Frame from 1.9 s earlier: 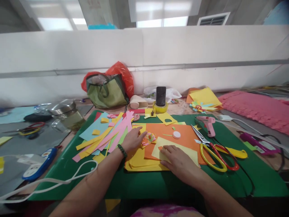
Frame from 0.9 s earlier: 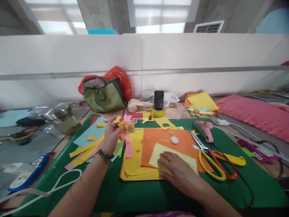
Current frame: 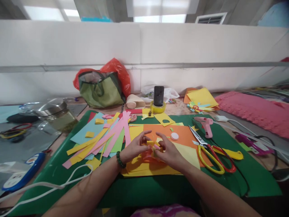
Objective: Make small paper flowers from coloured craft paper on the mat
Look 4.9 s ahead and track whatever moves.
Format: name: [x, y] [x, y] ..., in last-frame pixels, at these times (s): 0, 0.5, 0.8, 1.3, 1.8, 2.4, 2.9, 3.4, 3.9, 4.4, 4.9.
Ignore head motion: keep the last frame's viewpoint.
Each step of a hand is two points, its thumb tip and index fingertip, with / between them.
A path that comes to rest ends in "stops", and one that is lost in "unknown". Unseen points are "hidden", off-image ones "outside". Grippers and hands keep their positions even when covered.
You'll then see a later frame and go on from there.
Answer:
multicoloured paper flower: [152, 148] [139, 134] [137, 134] [136, 138] stops
pale yellow paper sheet: [181, 153] [181, 153] [178, 154] [183, 152] [186, 148] [187, 146] [185, 145] [193, 138] [195, 133] [198, 160] [177, 161]
orange paper sheet: [173, 140] [173, 140] [173, 140] [173, 140] [173, 140] [173, 140] [173, 153] [172, 156] [179, 153] [176, 149] [168, 144]
left hand: [152, 149]/[152, 132] [139, 136]/[137, 122] [136, 135]/[134, 121] [134, 130]/[134, 120] [151, 167]/[150, 168] [146, 164]/[146, 162] [144, 163]/[146, 165] [149, 177]/[153, 175] [159, 170]/[168, 168] [157, 168]/[165, 171] [152, 176]/[152, 181]
right hand: [153, 149]/[154, 134] [166, 162]/[160, 149] [171, 166]/[164, 155] [181, 159]/[174, 156] [185, 156]/[178, 154] [186, 151]/[182, 150] [187, 152]/[179, 148] [196, 146]/[190, 144] [210, 143]/[204, 136] [214, 167]/[195, 157] [190, 164]/[175, 153]

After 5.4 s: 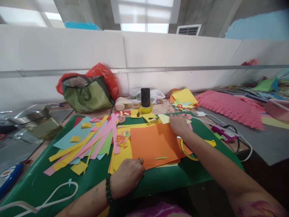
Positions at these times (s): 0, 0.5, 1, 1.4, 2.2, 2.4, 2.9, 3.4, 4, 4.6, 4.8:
pale yellow paper sheet: [168, 119] [174, 126] stops
orange paper sheet: [154, 143] [154, 143] [155, 143] [153, 143] [160, 140] [161, 140] [159, 141] [165, 129] [159, 135] [147, 148] [153, 144]
bunch of pink and yellow paper strips: [89, 142] [89, 142] [89, 142] [89, 142] [97, 137] [95, 133] [90, 143] stops
left hand: [141, 173]/[140, 177] [139, 169]/[141, 166] [137, 156]/[133, 136] [141, 151]/[138, 137] [100, 149]/[99, 136] [90, 145]/[91, 135] [75, 135]/[70, 128] [83, 131]/[77, 118] [138, 131]/[143, 136] [123, 135]/[138, 127] [130, 140]/[144, 138]
right hand: [174, 121]/[172, 120] [163, 141]/[158, 134] [165, 140]/[165, 129] [163, 147]/[164, 134] [161, 153]/[155, 148] [161, 153]/[156, 148] [161, 153]/[155, 149] [167, 146]/[167, 152] [180, 147]/[178, 140] [200, 138]/[196, 134] [202, 135]/[196, 132]

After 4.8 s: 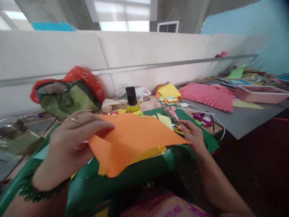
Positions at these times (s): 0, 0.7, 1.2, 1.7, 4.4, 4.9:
multicoloured paper flower: [106, 144] [106, 144] [106, 144] [106, 144] [106, 144] [112, 150]
orange paper sheet: [135, 138] [147, 158] [154, 137] [167, 113] hidden hidden
yellow paper scrap with round hole: [136, 117] [136, 117] [136, 117] [136, 117] [118, 115] [119, 114]
left hand: [103, 136]/[116, 133] [136, 165]/[133, 174] [146, 147]/[148, 150] [148, 134]/[139, 119] [114, 124]/[114, 113] [113, 151]/[110, 146]
right hand: [181, 123]/[177, 122] [150, 125]/[146, 119] [150, 122]/[146, 114] [168, 110]/[167, 110] unknown

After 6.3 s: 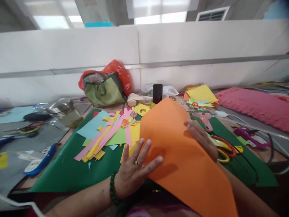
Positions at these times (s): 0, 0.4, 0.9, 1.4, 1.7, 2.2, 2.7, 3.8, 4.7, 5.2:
orange paper sheet: [181, 154] [160, 152] [164, 153] [160, 141] [161, 138] [160, 139] [161, 140] [162, 136] [160, 137] [161, 138]
left hand: [150, 164]/[160, 154] [138, 160]/[145, 156] [128, 164]/[144, 158] [141, 157]/[141, 162] [145, 149]/[137, 150] [144, 151]/[142, 144] [142, 153]/[141, 136] [140, 147]/[144, 137] [143, 149]/[137, 151] [142, 148]/[141, 138]

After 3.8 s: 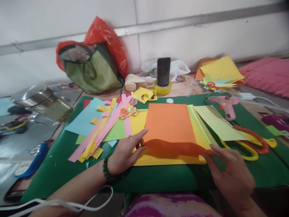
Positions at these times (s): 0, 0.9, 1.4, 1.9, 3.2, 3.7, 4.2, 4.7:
left hand: [144, 145]/[148, 132] [147, 145]/[140, 147] [146, 145]/[144, 130] [146, 146]/[142, 125] [146, 146]/[143, 125] [146, 148]/[142, 126] [146, 145]/[143, 126] [146, 148]/[157, 142]
right hand: [204, 153]/[205, 146] [196, 151]/[197, 141] [196, 154]/[197, 142] [196, 155]/[198, 140] [198, 156]/[202, 136] [197, 156]/[201, 136] [198, 157]/[202, 134] [200, 158]/[199, 139]

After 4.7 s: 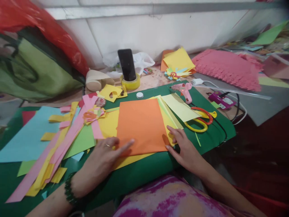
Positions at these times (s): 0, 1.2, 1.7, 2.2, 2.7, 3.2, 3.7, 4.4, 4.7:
orange paper sheet: [141, 127] [141, 128] [142, 129] [142, 130] [142, 130] [141, 131] [142, 132] [139, 130] [140, 130]
left hand: [119, 151]/[130, 141] [115, 167]/[129, 159] [106, 176]/[122, 163] [123, 162]/[124, 150] [124, 155]/[116, 132] [120, 158]/[118, 134] [121, 158]/[119, 134] [120, 153]/[112, 152] [121, 151]/[111, 154]
right hand: [169, 143]/[165, 127] [173, 160]/[162, 153] [186, 157]/[167, 153] [175, 152]/[165, 154] [157, 150]/[155, 137] [159, 144]/[166, 128] [160, 144]/[168, 145] [159, 138]/[161, 129] [158, 138]/[162, 128]

